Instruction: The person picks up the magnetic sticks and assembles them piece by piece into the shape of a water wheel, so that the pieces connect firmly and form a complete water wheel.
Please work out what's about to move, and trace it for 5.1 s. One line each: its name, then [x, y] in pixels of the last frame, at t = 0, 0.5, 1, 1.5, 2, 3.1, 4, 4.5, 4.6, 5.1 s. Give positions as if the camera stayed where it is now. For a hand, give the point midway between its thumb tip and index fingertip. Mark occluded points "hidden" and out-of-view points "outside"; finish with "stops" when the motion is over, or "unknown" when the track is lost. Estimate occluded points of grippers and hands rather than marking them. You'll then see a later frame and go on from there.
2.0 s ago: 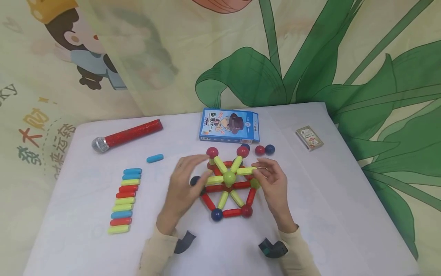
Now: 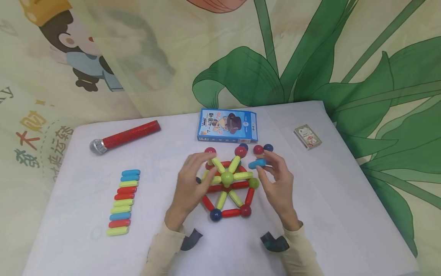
magnetic stick and ball wheel structure: [225, 186] [225, 186] [225, 186] [225, 186] [225, 185] [220, 180] [215, 180] stops
yellow-green magnetic stick: [243, 176] [243, 176] [243, 176] [243, 176] [243, 176] [230, 164] [222, 160] stops
light blue magnetic stick: [257, 163] [256, 178] [255, 179] [255, 179] [255, 179] hidden hidden hidden hidden hidden
dark blue magnetic ball: [268, 148] [268, 148] [268, 149] [262, 168] [259, 173] [241, 153] [228, 147] stops
light blue magnetic stick: [131, 172] [131, 172] [131, 172] [131, 172] [131, 172] [131, 172] [135, 170] [154, 166] [170, 179] [189, 189]
left hand: [216, 164] [184, 162] [184, 165] [194, 169] [201, 174] [195, 173] [133, 167] [154, 161] [165, 169] [179, 181]
right hand: [258, 162] [253, 175] [266, 145] [265, 162] [257, 168] [239, 164] [235, 160] stops

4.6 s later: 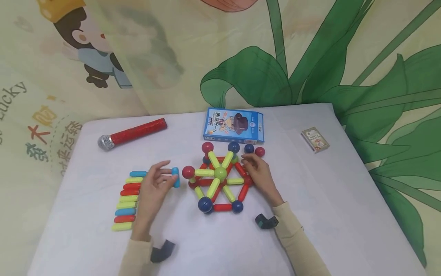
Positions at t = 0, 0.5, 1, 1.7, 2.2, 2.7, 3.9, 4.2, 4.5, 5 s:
light blue magnetic stick: [176, 177] [194, 188] stops
light blue magnetic stick: [139, 174] [139, 174] [139, 174] [139, 174] [144, 168] [193, 156] [198, 160] stops
yellow-green magnetic stick: [134, 180] [134, 180] [134, 180] [134, 180] [134, 180] [134, 180] [142, 179] [147, 174] [187, 146] [221, 137]
left hand: [170, 167] [184, 179] [186, 184] [136, 174] [143, 165] [192, 149] [142, 179] [146, 172] [185, 145] [218, 137]

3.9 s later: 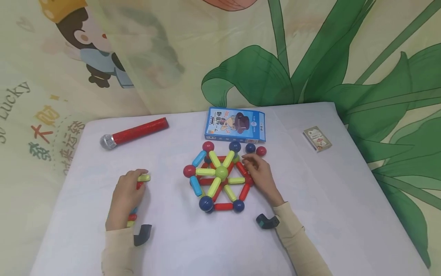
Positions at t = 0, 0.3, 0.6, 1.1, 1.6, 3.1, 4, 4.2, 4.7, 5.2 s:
yellow-green magnetic stick: [229, 159] [229, 159] [229, 159] [229, 159] [229, 159] [229, 159] [208, 156] [204, 165] stops
dark blue magnetic ball: [235, 146] [235, 146] [235, 146] [235, 146] [235, 146] [235, 146] [199, 146] [188, 160] [188, 166] [188, 166]
light blue magnetic stick: [196, 186] [196, 186] [196, 186] [196, 186] [196, 186] [196, 186] [224, 195] [240, 189] [243, 186] [243, 186]
light blue magnetic stick: [199, 159] [199, 159] [199, 159] [199, 159] [199, 159] [199, 159] [196, 186] [210, 198] [216, 199] [216, 199]
yellow-green magnetic stick: [143, 178] [148, 173] [188, 145] [222, 136] [222, 142] [220, 148] [192, 159] [192, 176] [193, 181] [193, 181]
left hand: [143, 178] [148, 171] [186, 144] [219, 137] [222, 144] [185, 153] [203, 207] [223, 216] [214, 220] [184, 192]
right hand: [242, 160] [242, 160] [242, 160] [243, 160] [243, 160] [245, 167] [242, 172] [244, 162] [253, 171] [251, 173]

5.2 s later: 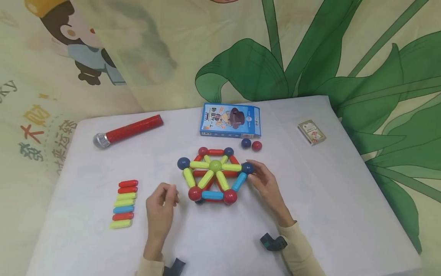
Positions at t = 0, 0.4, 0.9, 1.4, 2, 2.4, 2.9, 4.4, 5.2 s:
magnetic stick and ball wheel structure: [215, 174] [215, 174] [215, 174] [214, 174] [214, 175] [215, 175] [215, 175] [213, 172] [215, 188]
yellow-green magnetic stick: [200, 165] [199, 165] [199, 167] [198, 168] [199, 167] [199, 168] [199, 169] [196, 174] [199, 209]
light blue magnetic stick: hidden hidden hidden hidden hidden hidden hidden [181, 167] [181, 193]
dark blue magnetic ball: [183, 163] [184, 164] [182, 168] [182, 169] [181, 169] [182, 169] [183, 170] [179, 176] [180, 211]
light blue magnetic stick: [239, 182] [239, 182] [240, 179] [240, 179] [241, 178] [241, 178] [242, 178] [241, 185] [242, 211]
light blue magnetic stick: [213, 195] [213, 196] [216, 196] [216, 196] [217, 195] [217, 196] [219, 196] [216, 202] [218, 221]
yellow-green magnetic stick: [189, 178] [189, 179] [190, 181] [190, 182] [190, 182] [190, 182] [191, 184] [188, 189] [191, 218]
left hand: [180, 190] [186, 173] [185, 177] [185, 176] [186, 177] [186, 178] [187, 178] [188, 157] [188, 174]
right hand: [246, 169] [243, 173] [241, 170] [239, 169] [238, 170] [237, 170] [237, 169] [232, 153] [235, 169]

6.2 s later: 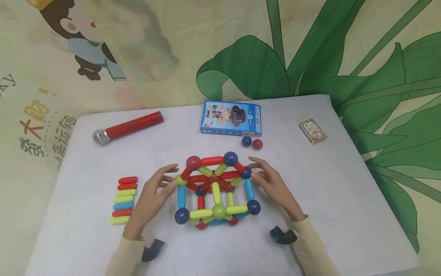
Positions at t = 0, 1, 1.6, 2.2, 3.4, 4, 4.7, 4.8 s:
yellow-green magnetic stick: [201, 214] [198, 218] [198, 221] [193, 227] stops
light blue magnetic stick: [182, 197] [180, 203] [181, 206] [175, 214] stops
dark blue magnetic ball: [182, 216] [180, 220] [180, 224] stops
red magnetic stick: [128, 180] [128, 180] [128, 180] [128, 180] [208, 220] stops
red magnetic stick: [127, 186] [127, 186] [127, 186] [127, 186] [127, 186] [127, 186] [147, 173] [162, 183]
left hand: [177, 175] [191, 181] [192, 185] [133, 174] [209, 218] [134, 182] [146, 168] [158, 171]
right hand: [248, 168] [235, 174] [237, 179] [253, 166] stops

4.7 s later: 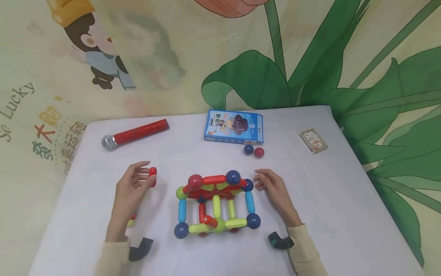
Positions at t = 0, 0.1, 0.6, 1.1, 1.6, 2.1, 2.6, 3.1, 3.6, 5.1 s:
red magnetic stick: [153, 176] [168, 185] [197, 201] [198, 201] [198, 201] [199, 203] [198, 202] [198, 201] hidden [198, 200]
red magnetic ball: [259, 153] [259, 153] [259, 153] [259, 153] [259, 154] [248, 174] [201, 222] stops
left hand: [152, 172] [164, 175] [190, 186] [173, 182] [186, 193] [198, 196] stops
right hand: [256, 174] [256, 174] [256, 174] [257, 170] [256, 150] [248, 174] [199, 226] [202, 213] [201, 216] [255, 174]

